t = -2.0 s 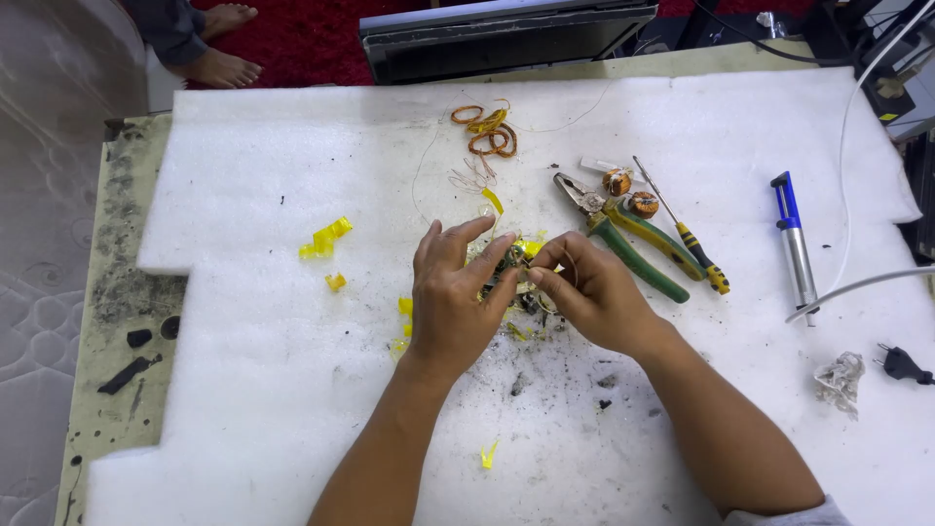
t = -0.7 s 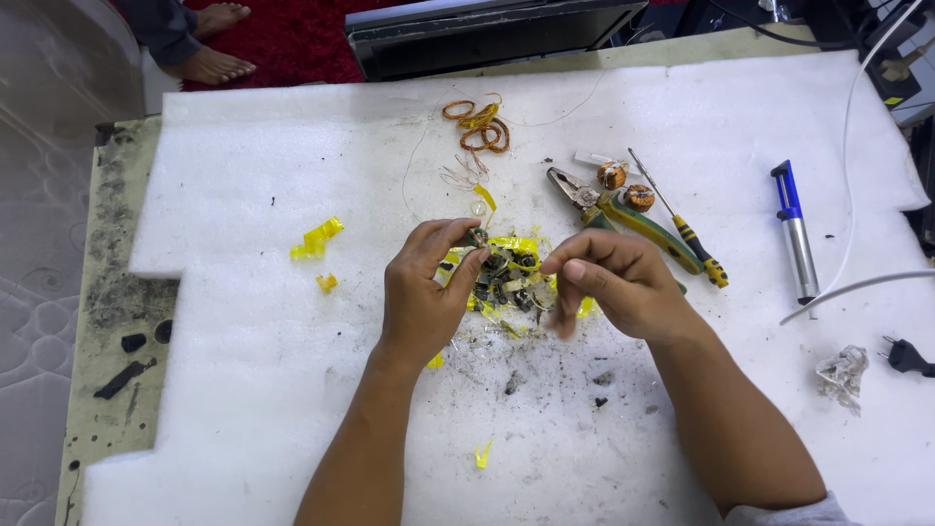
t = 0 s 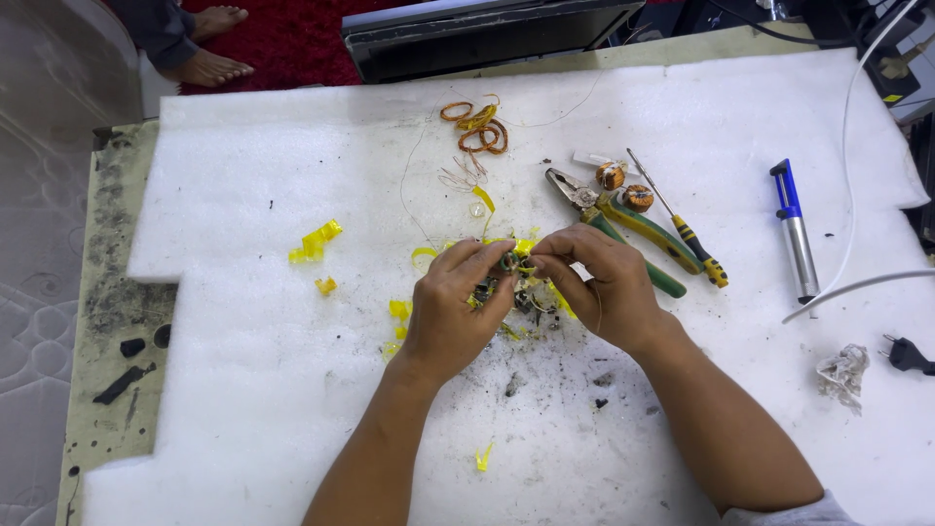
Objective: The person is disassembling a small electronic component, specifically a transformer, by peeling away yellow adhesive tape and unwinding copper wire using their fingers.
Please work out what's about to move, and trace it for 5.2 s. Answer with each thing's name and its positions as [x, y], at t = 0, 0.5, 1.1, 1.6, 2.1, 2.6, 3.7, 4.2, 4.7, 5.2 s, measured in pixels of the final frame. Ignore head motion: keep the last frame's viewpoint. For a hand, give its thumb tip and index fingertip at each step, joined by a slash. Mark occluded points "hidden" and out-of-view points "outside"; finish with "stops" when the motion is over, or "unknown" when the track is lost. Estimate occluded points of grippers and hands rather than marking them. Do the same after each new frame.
small green ring core wound with copper wire: [510, 262] [523, 263] [525, 272] [517, 268] [525, 272] [502, 255] [524, 279] [528, 272] [516, 274] [485, 251]
left hand: [512, 276]/[512, 242] [513, 280]/[526, 244] [524, 286]/[530, 256] [516, 280]/[524, 242] [518, 285]/[528, 248] [496, 268]/[504, 229] [511, 283]/[539, 282] [510, 274]/[525, 267] [502, 274]/[516, 268] [470, 251]/[481, 242]
right hand: [534, 261]/[533, 252] [539, 252]/[539, 248] [530, 270]/[535, 264] [534, 263]/[529, 256] [540, 260]/[536, 255] [536, 294]/[539, 290] [536, 269]/[531, 279] [541, 259]/[539, 267] [627, 196]/[623, 200] [632, 185]/[640, 166]

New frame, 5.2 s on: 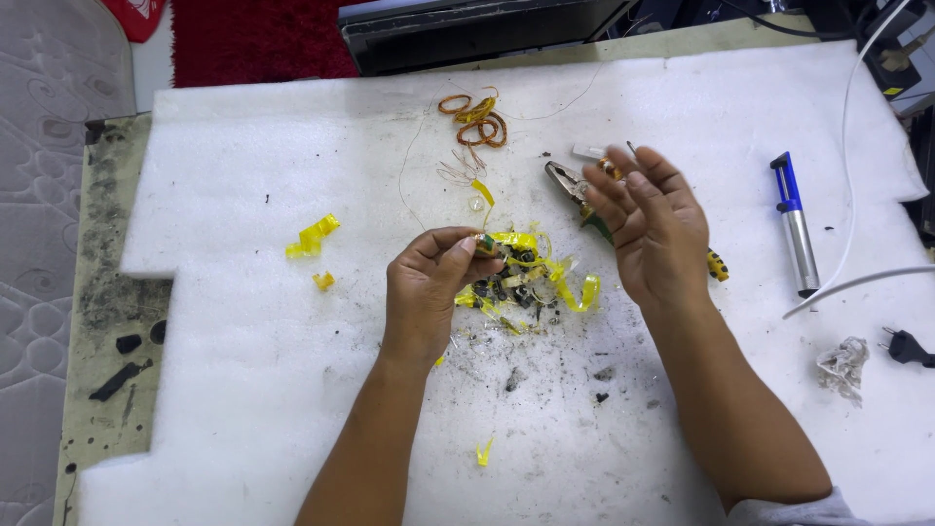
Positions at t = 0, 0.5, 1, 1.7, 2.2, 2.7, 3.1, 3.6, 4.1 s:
small green ring core wound with copper wire: [484, 244] [507, 250] [518, 258] [521, 260] [522, 258] [521, 254] [526, 255] [521, 254] [520, 265]
left hand: [469, 245]/[479, 235] [502, 258]/[500, 236] [521, 271]/[513, 237] [520, 271]/[521, 239] [513, 269]/[520, 230] [510, 266]/[513, 222] [517, 269]/[520, 224] [520, 267]/[514, 236] [526, 265]/[522, 244]
right hand: [633, 177]/[640, 158] [525, 260]/[522, 249] [527, 266]/[529, 264] [531, 269]/[533, 261] [536, 261]/[533, 252] [534, 259]/[532, 252] [540, 260]/[539, 249] [531, 269]/[533, 245] [530, 258]/[527, 253]

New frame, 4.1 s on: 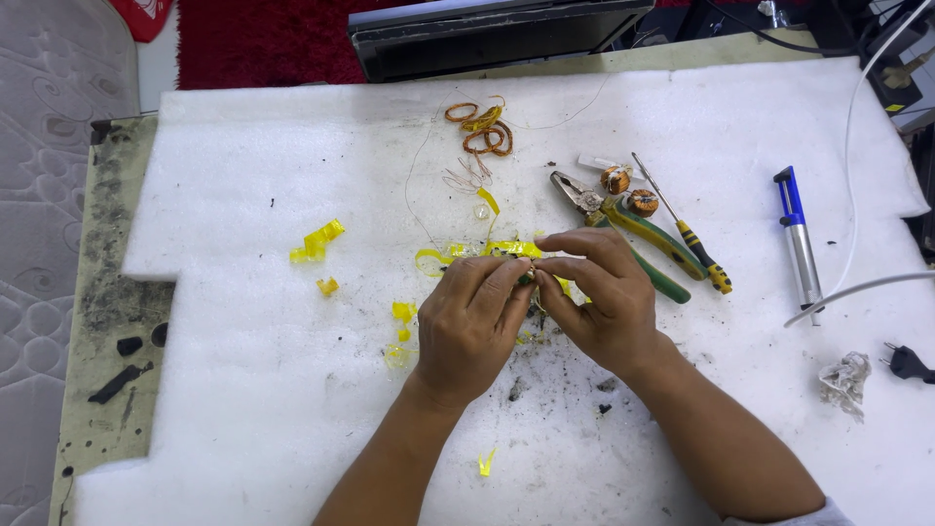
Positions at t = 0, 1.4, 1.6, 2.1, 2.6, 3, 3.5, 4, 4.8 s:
small green ring core wound with copper wire: [526, 276] [547, 266] [560, 248] [527, 270] [509, 266] [496, 260] [471, 239] [441, 229] [519, 269]
left hand: [532, 276]/[529, 256] [493, 267]/[487, 207] [417, 238]/[362, 195] [529, 281]/[521, 262] [519, 273]/[515, 256] [512, 268]/[506, 248] [483, 246]/[475, 232] [451, 238]/[442, 226] [522, 277]/[514, 256]
right hand: [535, 270]/[533, 264] [543, 279]/[545, 280] [566, 248]/[566, 265] [536, 273]/[540, 289] [535, 291]/[545, 295] [541, 294]/[555, 309] [550, 298]/[537, 298] [591, 274]/[549, 292] [541, 272]/[535, 264]

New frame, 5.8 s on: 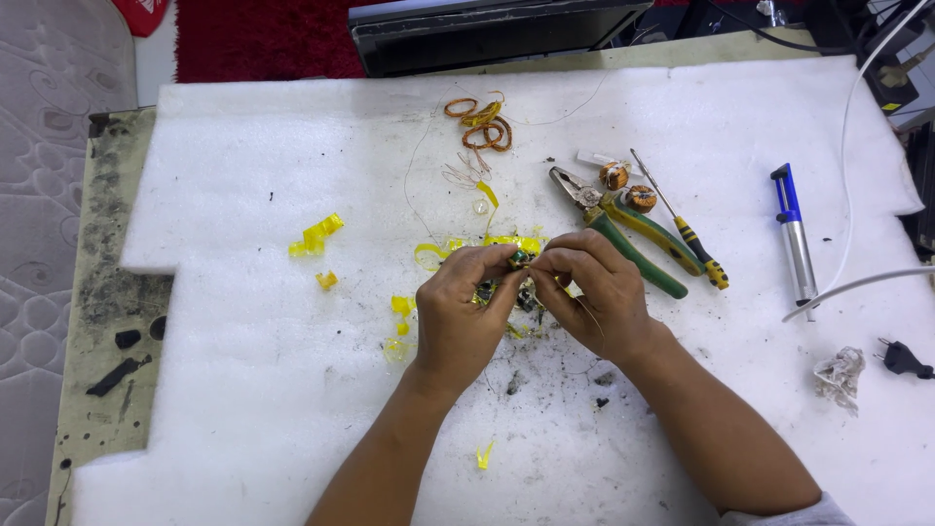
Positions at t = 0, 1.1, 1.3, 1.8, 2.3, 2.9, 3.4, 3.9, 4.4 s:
small green ring core wound with copper wire: [519, 259] [517, 261] [515, 259] [518, 254] [525, 257] [522, 260] [518, 260] [503, 246] [477, 229]
left hand: [519, 270]/[514, 247] [518, 270]/[519, 249] [515, 270]/[512, 248] [516, 270]/[521, 242] [515, 265]/[533, 238] [512, 265]/[522, 243] [520, 275]/[519, 247] [510, 257]/[502, 231] [473, 241]/[478, 222]
right hand: [531, 268]/[537, 264] [531, 270]/[530, 260] [534, 272]/[533, 264] [542, 263]/[535, 241] [533, 264]/[539, 258] [535, 290]/[541, 297] [530, 274]/[535, 266] [535, 295]/[557, 301] [526, 313]/[520, 308]

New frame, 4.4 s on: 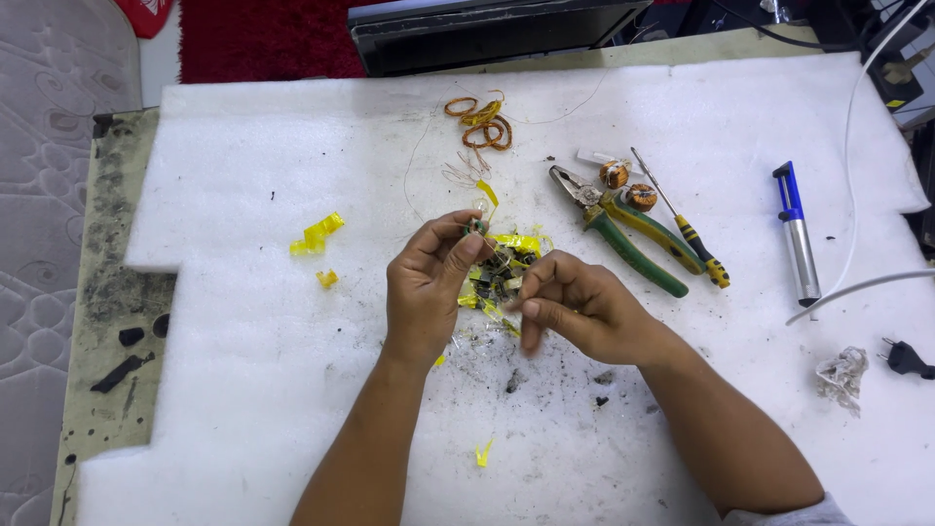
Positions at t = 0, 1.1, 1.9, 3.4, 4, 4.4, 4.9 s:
small green ring core wound with copper wire: [476, 228] [524, 261] [526, 262] [525, 272] [530, 273] [523, 262] [522, 254]
left hand: [473, 240]/[478, 221] [527, 278]/[524, 245] [529, 277]/[521, 242] [527, 276]/[532, 252] [525, 277]/[531, 253] [520, 270]/[526, 246] [522, 268]/[515, 243]
right hand: [525, 312]/[519, 306] [546, 263]/[548, 253] [543, 261]/[545, 255] [542, 264]/[537, 263] [546, 258]/[544, 256] [537, 265]/[539, 256] [531, 267]/[536, 261]

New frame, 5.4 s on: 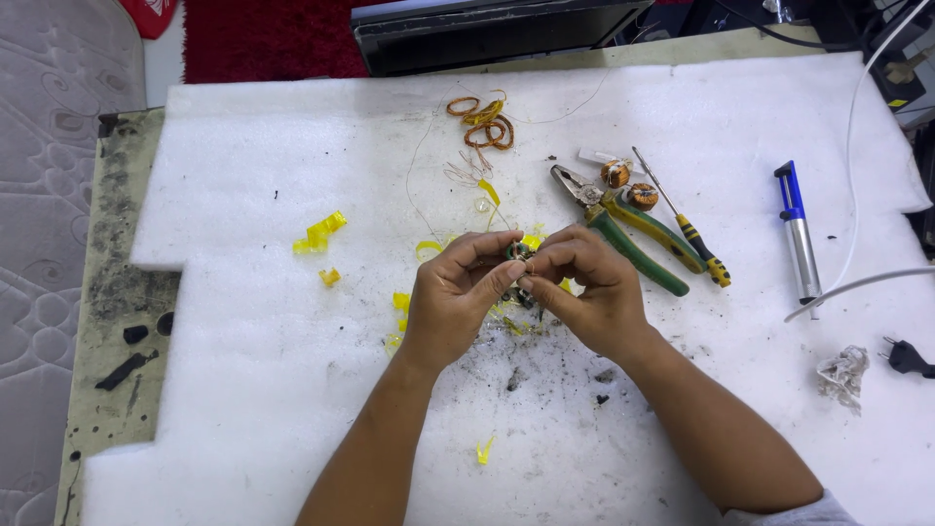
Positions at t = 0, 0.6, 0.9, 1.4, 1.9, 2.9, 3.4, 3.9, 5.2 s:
small green ring core wound with copper wire: [517, 253] [494, 239] [454, 217] [496, 240] [537, 267] [535, 272] [536, 267] [533, 270] [511, 246]
left hand: [518, 265]/[516, 238] [500, 249]/[492, 224] [458, 229]/[450, 206] [501, 250]/[494, 223] [537, 279]/[543, 242] [531, 277]/[538, 249] [529, 275]/[537, 248] [533, 277]/[541, 248] [513, 260]/[509, 232]
right hand: [524, 282]/[530, 267] [526, 299]/[527, 296] [560, 316]/[522, 319] [530, 289]/[526, 248] [551, 258]/[551, 253] [546, 261]/[545, 261] [552, 258]/[549, 257] [549, 264]/[545, 256] [534, 279]/[539, 277]

